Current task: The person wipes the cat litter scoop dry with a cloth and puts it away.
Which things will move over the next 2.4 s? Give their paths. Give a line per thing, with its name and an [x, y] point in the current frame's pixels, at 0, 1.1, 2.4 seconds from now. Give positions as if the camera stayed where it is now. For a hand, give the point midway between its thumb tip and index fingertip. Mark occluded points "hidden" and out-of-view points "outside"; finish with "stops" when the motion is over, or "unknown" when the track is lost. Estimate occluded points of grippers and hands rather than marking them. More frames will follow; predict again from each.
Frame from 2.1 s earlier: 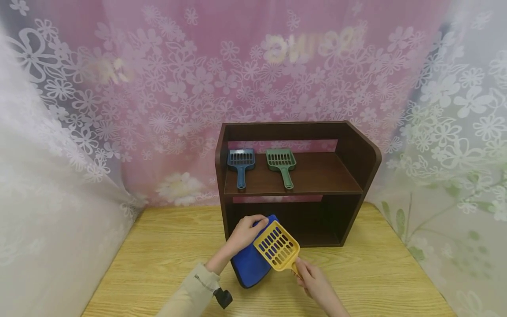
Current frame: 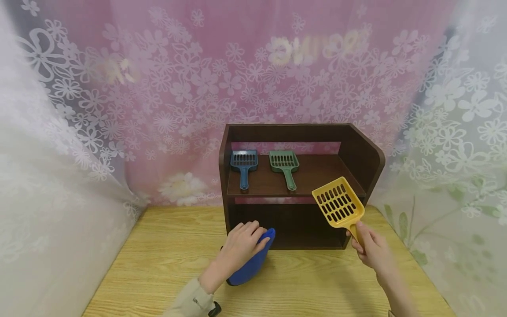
yellow litter scoop: [341, 208] [330, 165] [321, 164]
blue cloth with black trim: [253, 260] [234, 283] [218, 275]
left hand: [273, 235] [256, 254] [244, 269]
right hand: [356, 229] [341, 176] [340, 172]

